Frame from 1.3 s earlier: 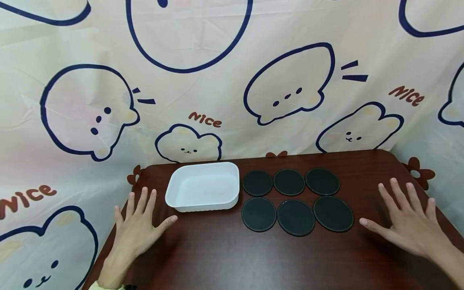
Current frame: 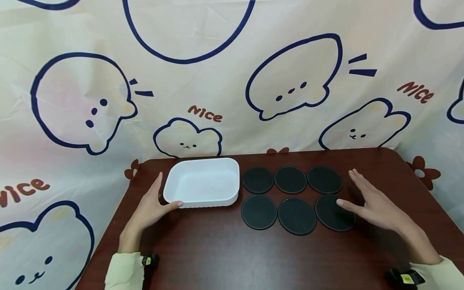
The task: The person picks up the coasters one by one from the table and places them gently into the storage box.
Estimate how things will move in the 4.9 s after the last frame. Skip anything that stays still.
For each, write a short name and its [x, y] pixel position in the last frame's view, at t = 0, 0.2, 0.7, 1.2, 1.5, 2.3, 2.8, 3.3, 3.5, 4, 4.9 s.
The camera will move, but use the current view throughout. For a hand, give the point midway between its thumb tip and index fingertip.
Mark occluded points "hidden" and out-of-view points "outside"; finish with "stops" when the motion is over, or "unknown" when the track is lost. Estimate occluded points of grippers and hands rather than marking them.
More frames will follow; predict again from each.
round black coaster: [336, 213] [336, 213] [336, 213] [336, 213] [335, 213] [338, 215] [340, 215] [342, 215] [342, 212] [327, 199] [298, 184]
right hand: [339, 186] [338, 187] [336, 196] [338, 202] [334, 204] [335, 207] [339, 205] [341, 202] [343, 199] [333, 187] [305, 176]

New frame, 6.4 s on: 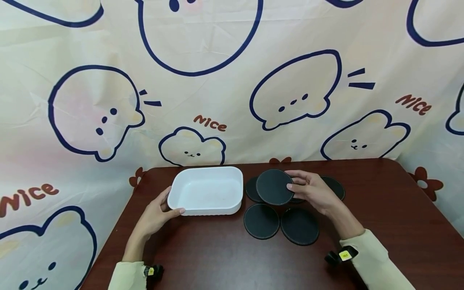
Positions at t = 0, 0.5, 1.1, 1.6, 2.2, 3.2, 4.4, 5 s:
round black coaster: [276, 187] [261, 187] [248, 186] [237, 185] [225, 185] [215, 186] [220, 195] [220, 195]
right hand: [282, 178] [268, 180] [255, 178] [245, 178] [235, 178] [221, 178] [233, 177] [253, 176]

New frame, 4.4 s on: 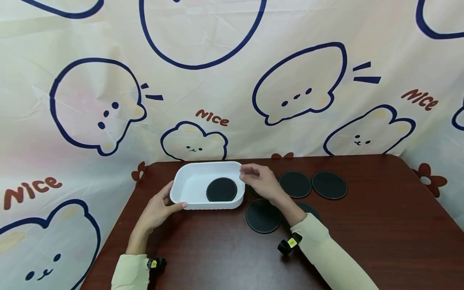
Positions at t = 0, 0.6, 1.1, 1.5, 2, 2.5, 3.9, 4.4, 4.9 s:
right hand: [235, 172] [255, 171] [275, 171] [296, 169] [312, 169] [325, 171] [326, 178] [325, 175] [327, 174]

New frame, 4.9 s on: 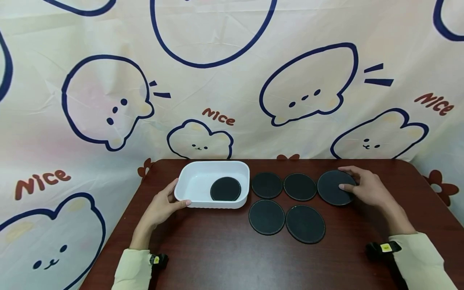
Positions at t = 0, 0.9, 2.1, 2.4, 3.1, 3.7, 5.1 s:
round black coaster: [337, 188] [332, 183] [315, 179] [301, 178] [269, 176] [250, 177] [225, 179]
right hand: [334, 177] [336, 171] [321, 168] [308, 166] [276, 166] [258, 168] [231, 169]

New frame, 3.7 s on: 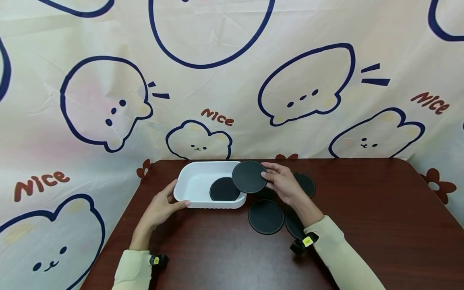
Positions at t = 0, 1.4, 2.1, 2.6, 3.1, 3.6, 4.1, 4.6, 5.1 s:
round black coaster: [249, 176] [224, 179] [223, 183] [230, 189] stops
right hand: [257, 168] [231, 170] [226, 172] [236, 165] [266, 164] [295, 164] [306, 167] [299, 176] [297, 179]

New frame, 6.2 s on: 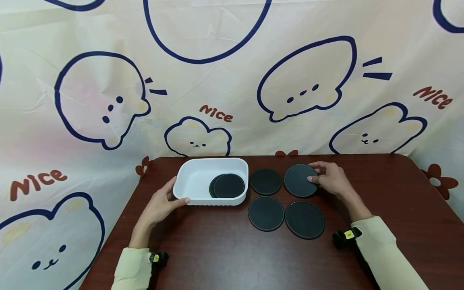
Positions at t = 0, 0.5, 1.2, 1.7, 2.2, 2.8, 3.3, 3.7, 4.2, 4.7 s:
round black coaster: [302, 180] [303, 180] [303, 179] [301, 176] [298, 174] [289, 174] [265, 172] [252, 172] [240, 176] [228, 176]
right hand: [304, 172] [306, 171] [305, 169] [305, 168] [304, 165] [295, 165] [272, 164] [260, 165] [248, 168] [236, 167]

